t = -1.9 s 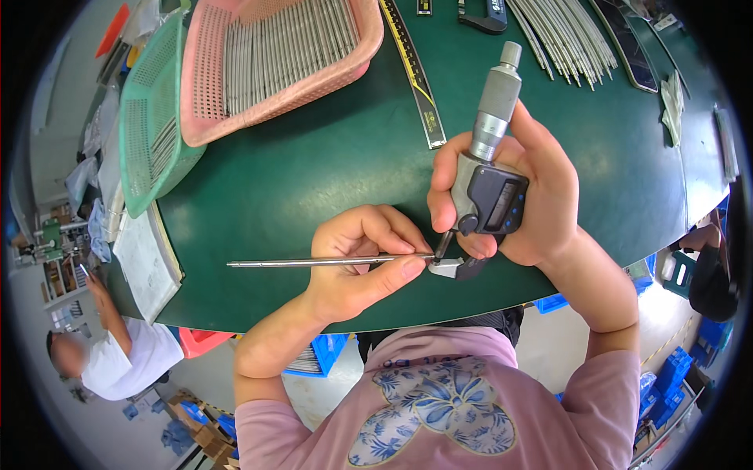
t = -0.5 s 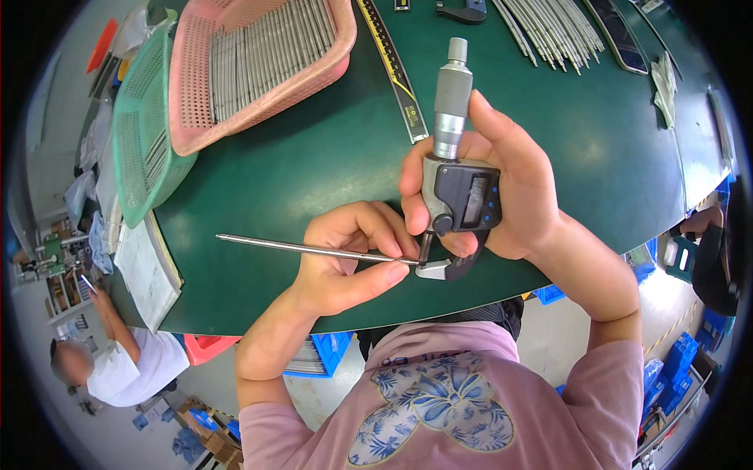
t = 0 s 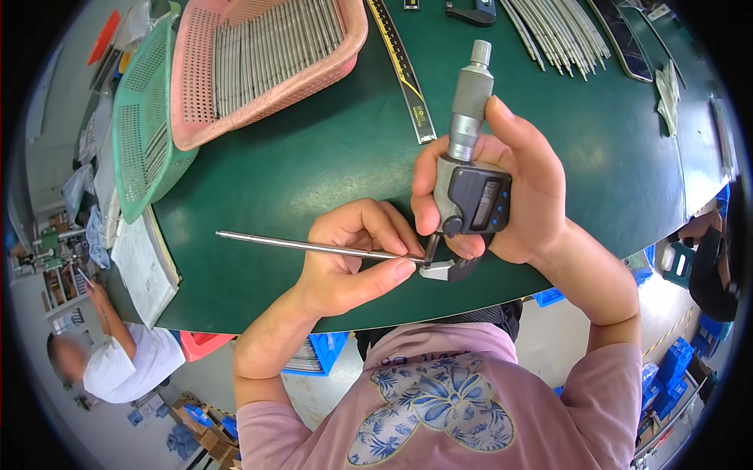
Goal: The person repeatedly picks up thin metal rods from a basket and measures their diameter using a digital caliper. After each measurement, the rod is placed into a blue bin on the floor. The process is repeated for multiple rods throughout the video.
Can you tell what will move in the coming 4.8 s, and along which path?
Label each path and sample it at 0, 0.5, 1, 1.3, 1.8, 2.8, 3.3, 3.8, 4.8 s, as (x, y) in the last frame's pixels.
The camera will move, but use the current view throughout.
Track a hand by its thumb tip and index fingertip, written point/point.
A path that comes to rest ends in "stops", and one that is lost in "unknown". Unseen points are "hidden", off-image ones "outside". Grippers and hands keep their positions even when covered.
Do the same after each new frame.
thin metal rod: (321, 248) (323, 246) (325, 246) (325, 242) (326, 251) (327, 251) (328, 207) (326, 209) (328, 223)
left hand: (408, 269)/(398, 252) (409, 269)/(396, 253) (406, 275)/(398, 249) (405, 266)/(394, 249) (408, 274)/(397, 255) (404, 274)/(398, 251) (393, 236)/(385, 221) (404, 236)/(392, 219) (404, 255)/(395, 231)
right hand: (499, 94)/(423, 189) (497, 94)/(425, 191) (495, 96)/(423, 203) (502, 87)/(419, 196) (482, 98)/(417, 186) (494, 86)/(417, 196) (495, 112)/(414, 164) (505, 82)/(432, 167) (501, 77)/(429, 176)

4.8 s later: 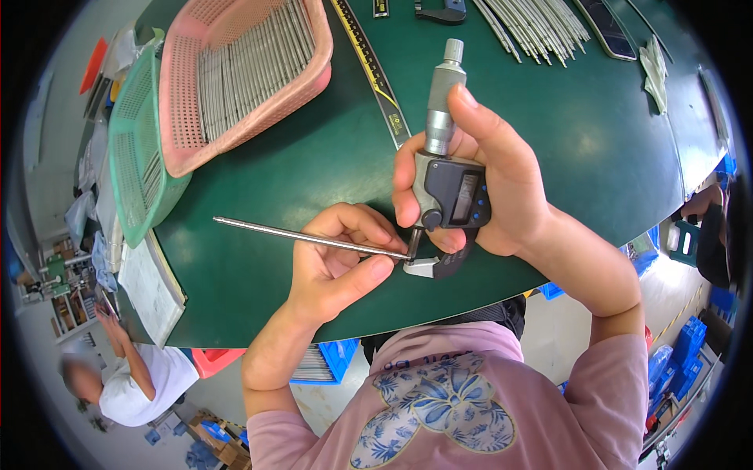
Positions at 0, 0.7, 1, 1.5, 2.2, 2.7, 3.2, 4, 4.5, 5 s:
left hand: (389, 263)/(379, 240) (387, 270)/(375, 244) (388, 273)/(378, 246) (381, 247)/(376, 235) (386, 263)/(374, 243) (387, 266)/(377, 243) (387, 262)/(377, 245) (384, 251)/(381, 238) (385, 265)/(378, 243) (382, 256)/(386, 238)
right hand: (465, 76)/(404, 185) (461, 90)/(398, 180) (460, 80)/(399, 185) (472, 73)/(400, 180) (465, 88)/(400, 179) (461, 82)/(407, 187) (458, 91)/(399, 181) (472, 73)/(401, 182) (461, 82)/(395, 178) (466, 74)/(409, 186)

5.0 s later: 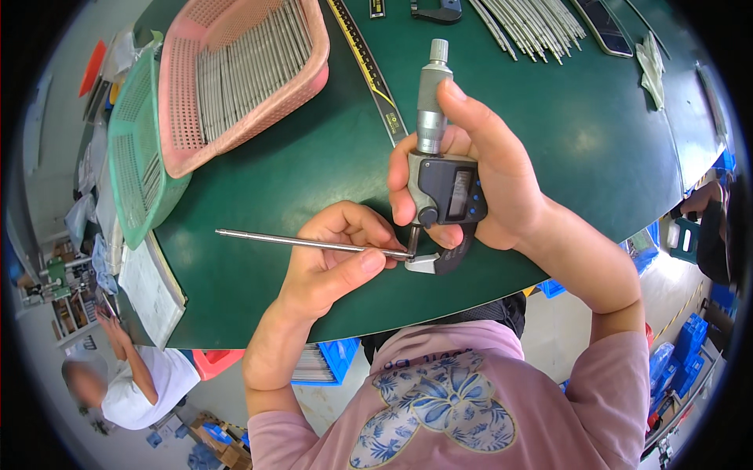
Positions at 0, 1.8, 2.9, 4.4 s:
thin metal rod: (314, 243) (286, 201) (308, 218) (309, 222)
left hand: (375, 254)/(379, 237) (360, 194)/(371, 182) (372, 234)/(382, 222) (390, 251)/(379, 228)
right hand: (454, 72)/(400, 184) (470, 117)/(395, 154) (464, 70)/(403, 163) (459, 70)/(397, 167)

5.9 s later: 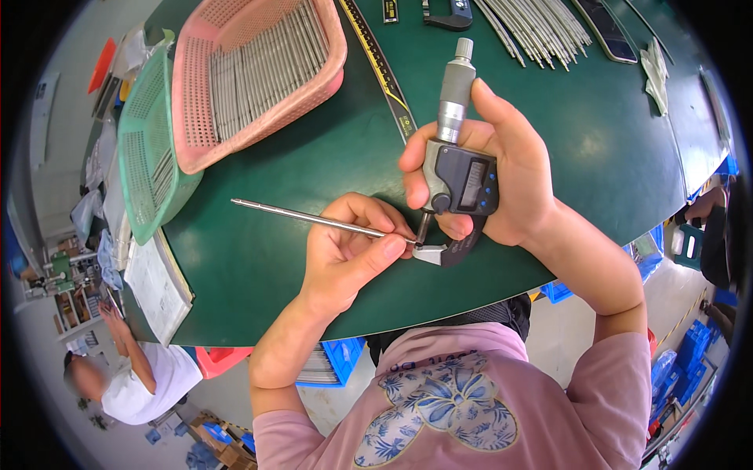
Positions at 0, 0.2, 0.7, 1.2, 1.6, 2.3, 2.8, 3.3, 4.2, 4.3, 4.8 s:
digital micrometer: (459, 174) (458, 174) (460, 178) (455, 179) (461, 179) (471, 163) (466, 169) (426, 167) (400, 164) (387, 167) (411, 168)
thin metal rod: (326, 221) (325, 222) (327, 220) (325, 233) (331, 232) (198, 149) (184, 156) hidden hidden hidden hidden
thin metal rod: hidden hidden hidden hidden hidden hidden hidden hidden (250, 50) (222, 63) (236, 54)
left hand: (399, 241)/(386, 225) (402, 242)/(389, 226) (396, 235)/(389, 225) (399, 254)/(384, 230) (401, 257)/(392, 226) (235, 200)/(232, 173) (174, 192)/(175, 181) (248, 45)/(246, 25) (249, 17)/outside (227, 20)/(230, 3) (244, 72)/(246, 63)
right hand: (483, 81)/(413, 161) (483, 78)/(414, 164) (483, 77)/(418, 172) (470, 85)/(411, 171) (474, 81)/(418, 176) (493, 79)/(436, 143) (482, 83)/(426, 149) (416, 113)/(382, 158) (392, 120)/(371, 160) (387, 122)/(367, 162) (397, 121)/(369, 165)

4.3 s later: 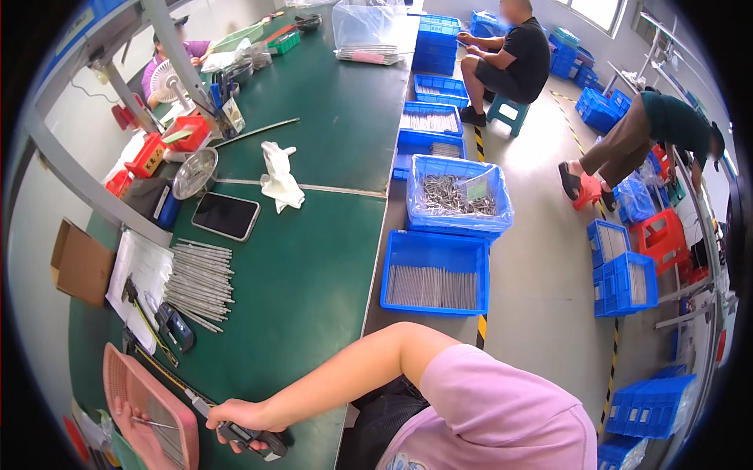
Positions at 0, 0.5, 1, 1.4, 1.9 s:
digital micrometer: (235, 431) (243, 423) (236, 406) (242, 410) (240, 414)
thin metal rod: (151, 423) (151, 420) outside (228, 469) (231, 468)
left hand: (131, 401)/(123, 387) (162, 426)/(159, 421) (220, 461)/(218, 455) (243, 461)/(241, 455) (249, 461)/(245, 452)
right hand: (213, 418)/(230, 435) (215, 415)/(231, 435) (206, 369)/(222, 411) (211, 366)/(224, 416) (208, 370)/(225, 422)

